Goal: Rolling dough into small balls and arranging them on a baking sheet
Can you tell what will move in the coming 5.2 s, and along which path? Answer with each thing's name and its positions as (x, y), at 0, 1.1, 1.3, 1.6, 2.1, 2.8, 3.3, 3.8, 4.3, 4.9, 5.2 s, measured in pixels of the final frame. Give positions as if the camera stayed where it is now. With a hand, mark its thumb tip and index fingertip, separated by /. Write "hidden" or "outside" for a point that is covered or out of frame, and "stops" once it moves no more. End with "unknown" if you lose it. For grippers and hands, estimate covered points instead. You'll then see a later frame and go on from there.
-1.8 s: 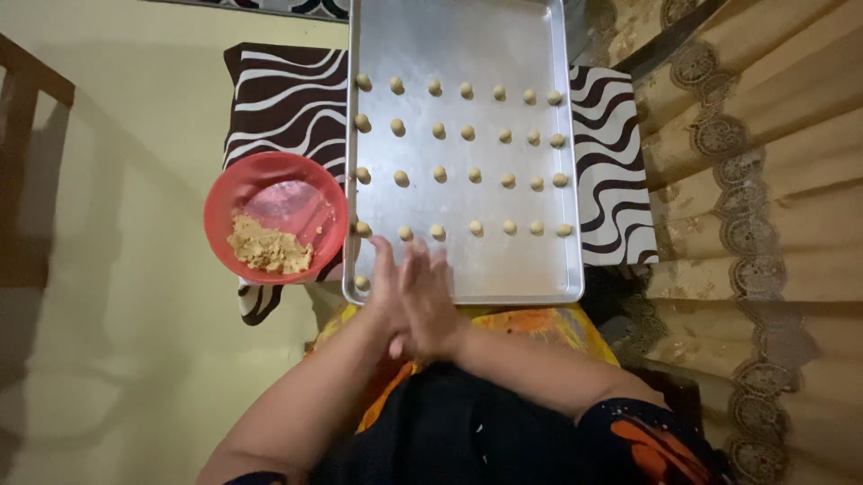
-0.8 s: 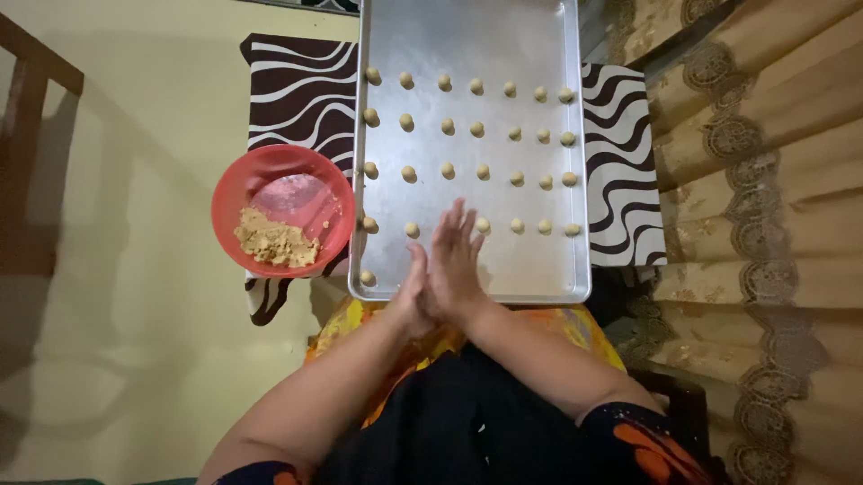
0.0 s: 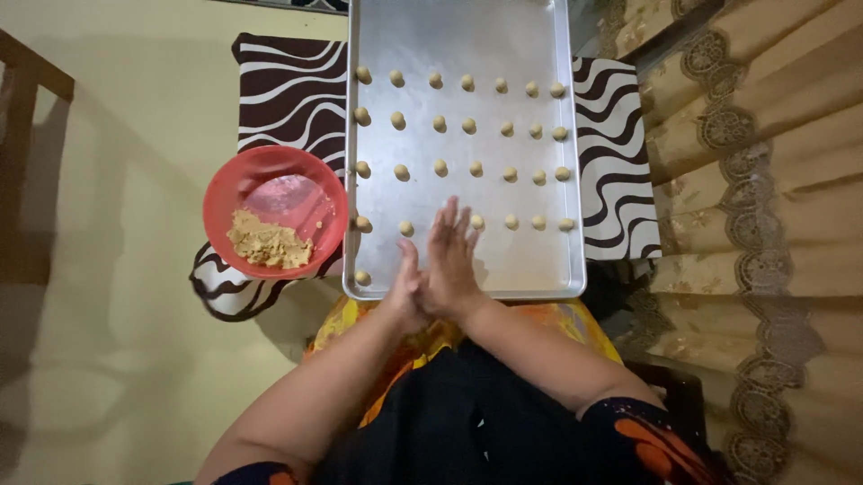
small dough ball: hidden hidden hidden hidden hidden (438, 288) (455, 270) (440, 275) stops
left hand: (397, 259)/(442, 263) (377, 238)/(440, 232) (397, 313)/(409, 233) (380, 230)/(449, 233) (384, 224)/(435, 220) (383, 239)/(451, 251) (369, 220)/(406, 229) (288, 221)/(322, 212) (398, 260)/(384, 248) (395, 268)/(374, 254) (392, 260)/(376, 244)
right hand: (393, 279)/(439, 207) (398, 310)/(438, 225) (396, 310)/(423, 232) (392, 296)/(423, 223) (385, 302)/(405, 229) (440, 303)/(421, 261) (449, 280)/(453, 255) (434, 289)/(438, 270) (432, 239)/(430, 224) (430, 242)/(431, 232) (436, 242)/(440, 224)

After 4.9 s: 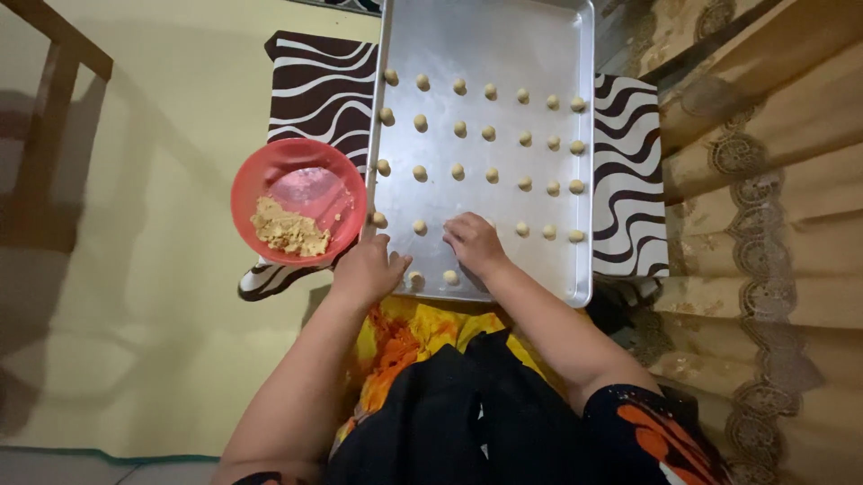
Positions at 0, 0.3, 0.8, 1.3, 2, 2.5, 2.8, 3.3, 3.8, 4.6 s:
small dough ball: (448, 225) (448, 225) (425, 245) (401, 266) (400, 266) (415, 272) hidden hidden hidden hidden
left hand: (405, 259)/(385, 244) (404, 251)/(388, 234) (401, 231)/(427, 244) (387, 227)/(417, 231) (377, 221)/(419, 226) (364, 225)/(421, 245) (352, 223)/(391, 230) (378, 235)/(443, 251) (379, 331)/(392, 234) (376, 330)/(392, 244)
right hand: (441, 237)/(443, 227) (447, 238)/(452, 220) (398, 277)/(393, 268) (416, 261)/(415, 250) (427, 255)/(426, 246) (407, 253)/(410, 214) (372, 318)/(392, 232) (388, 268)/(422, 198) (382, 297)/(412, 221) (388, 293)/(407, 223)

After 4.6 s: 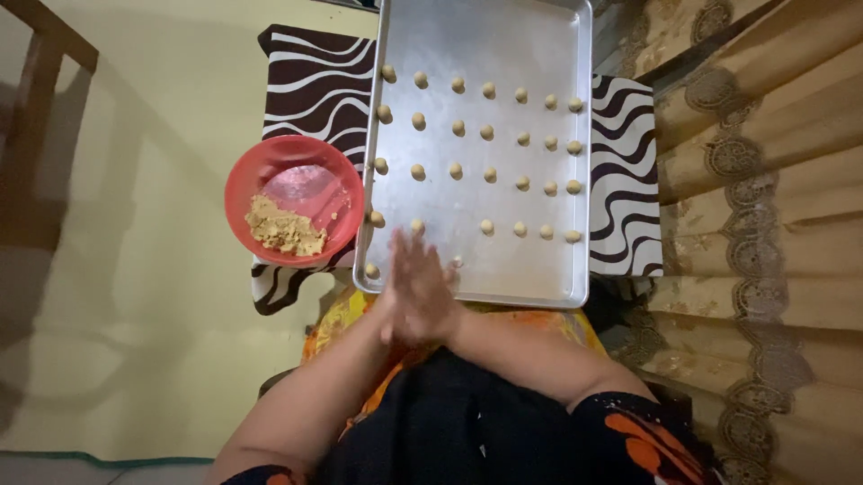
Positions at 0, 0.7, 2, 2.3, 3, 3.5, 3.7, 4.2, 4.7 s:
tiny dough scrap: (457, 261) (457, 261) (457, 261) (457, 261) (457, 261) (457, 261) (457, 261) (411, 239) (355, 212)
left hand: (374, 335)/(390, 247) (382, 244)/(441, 261) (373, 221)/(405, 226) (369, 225)/(392, 228) (379, 229)/(384, 230) (377, 230)/(381, 229) (380, 230)/(383, 231) (386, 234)/(391, 234) (384, 238)/(392, 246)
right hand: (386, 296)/(405, 227) (391, 284)/(432, 208) (448, 237)/(444, 232) (449, 243)/(448, 220) (458, 186)/(458, 166) (456, 193)/(458, 168) (465, 257)/(463, 248) (462, 263)/(460, 259) (358, 220)/(356, 209)

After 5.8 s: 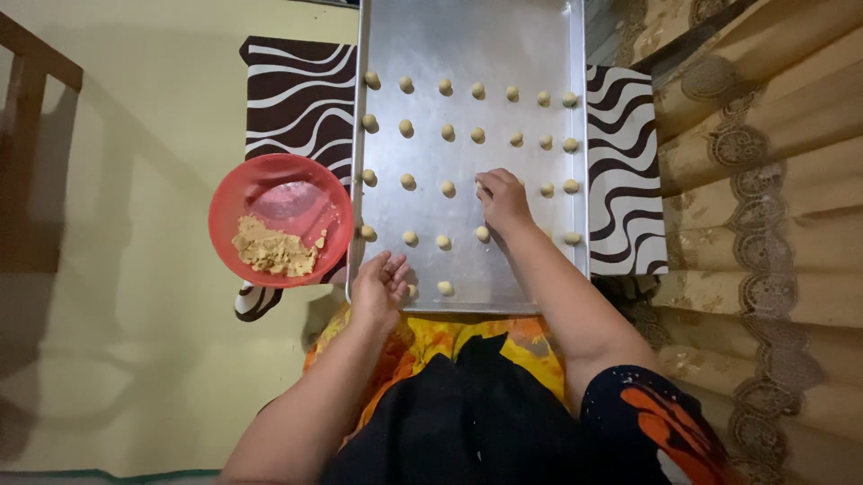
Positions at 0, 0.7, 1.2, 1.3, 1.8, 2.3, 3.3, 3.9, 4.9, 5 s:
right hand: (476, 192)/(474, 179) (449, 206)/(468, 165) (485, 186)/(498, 162) (516, 177)/(519, 162) (515, 203)/(522, 195) (541, 204)/(543, 183) (490, 250)/(495, 221) (492, 246)/(490, 231) (544, 242)/(544, 230) (560, 243)/(557, 225)

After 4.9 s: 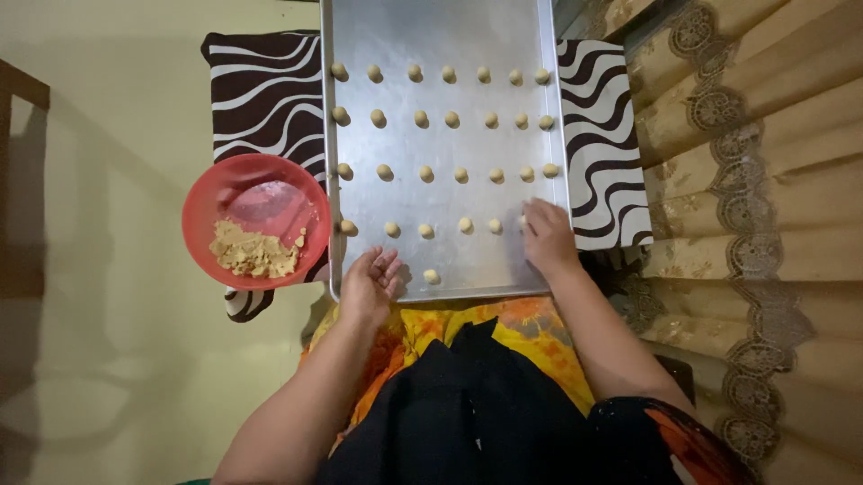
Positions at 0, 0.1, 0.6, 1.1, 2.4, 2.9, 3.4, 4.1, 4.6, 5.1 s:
left hand: (372, 247)/(380, 247) (367, 247)/(374, 246) (363, 246)/(369, 244) (357, 244)/(362, 241) (168, 259)/(177, 257) (200, 247)/(181, 267) (229, 259)/(198, 243) (241, 267)/(218, 258) (242, 272)/(213, 263) (236, 272)/(211, 261)
right hand: (523, 220)/(522, 207) (539, 219)/(534, 201) (540, 239)/(530, 204) (488, 242)/(470, 223) (421, 287)/(418, 279) (383, 266)/(386, 257) (322, 246)/(312, 237) (279, 262)/(272, 242) (286, 260)/(299, 233) (283, 258)/(273, 234)

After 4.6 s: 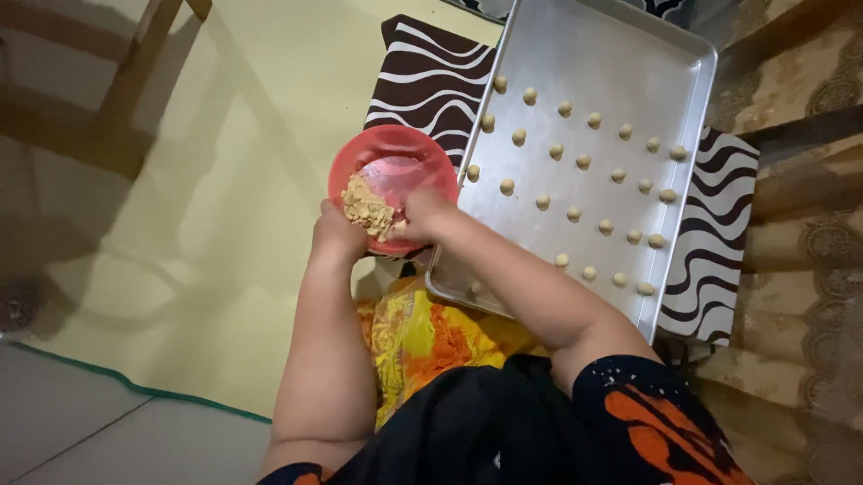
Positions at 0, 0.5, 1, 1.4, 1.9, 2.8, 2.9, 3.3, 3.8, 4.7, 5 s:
rough lump of dough: hidden hidden (404, 200) (515, 273) (577, 322) (573, 316) (572, 320) (592, 328) hidden hidden hidden
left hand: (362, 235)/(339, 216) (358, 233)/(337, 213) (367, 235)/(342, 215) (377, 216)/(318, 181) (554, 306)/(540, 272) (534, 287)/(524, 272) (544, 287)/(532, 273) (594, 283)/(588, 279) (571, 276)/(587, 291) (575, 288)/(597, 294) (547, 270)/(602, 303)
right hand: (394, 238)/(411, 217) (391, 234)/(390, 209) (399, 208)/(400, 204) (527, 282)/(514, 273) (583, 338)/(579, 330) (583, 323)/(582, 321) (583, 323)/(581, 322) (612, 338)/(599, 321) (576, 339)/(580, 333) (575, 324)/(621, 268) (549, 316)/(619, 267)

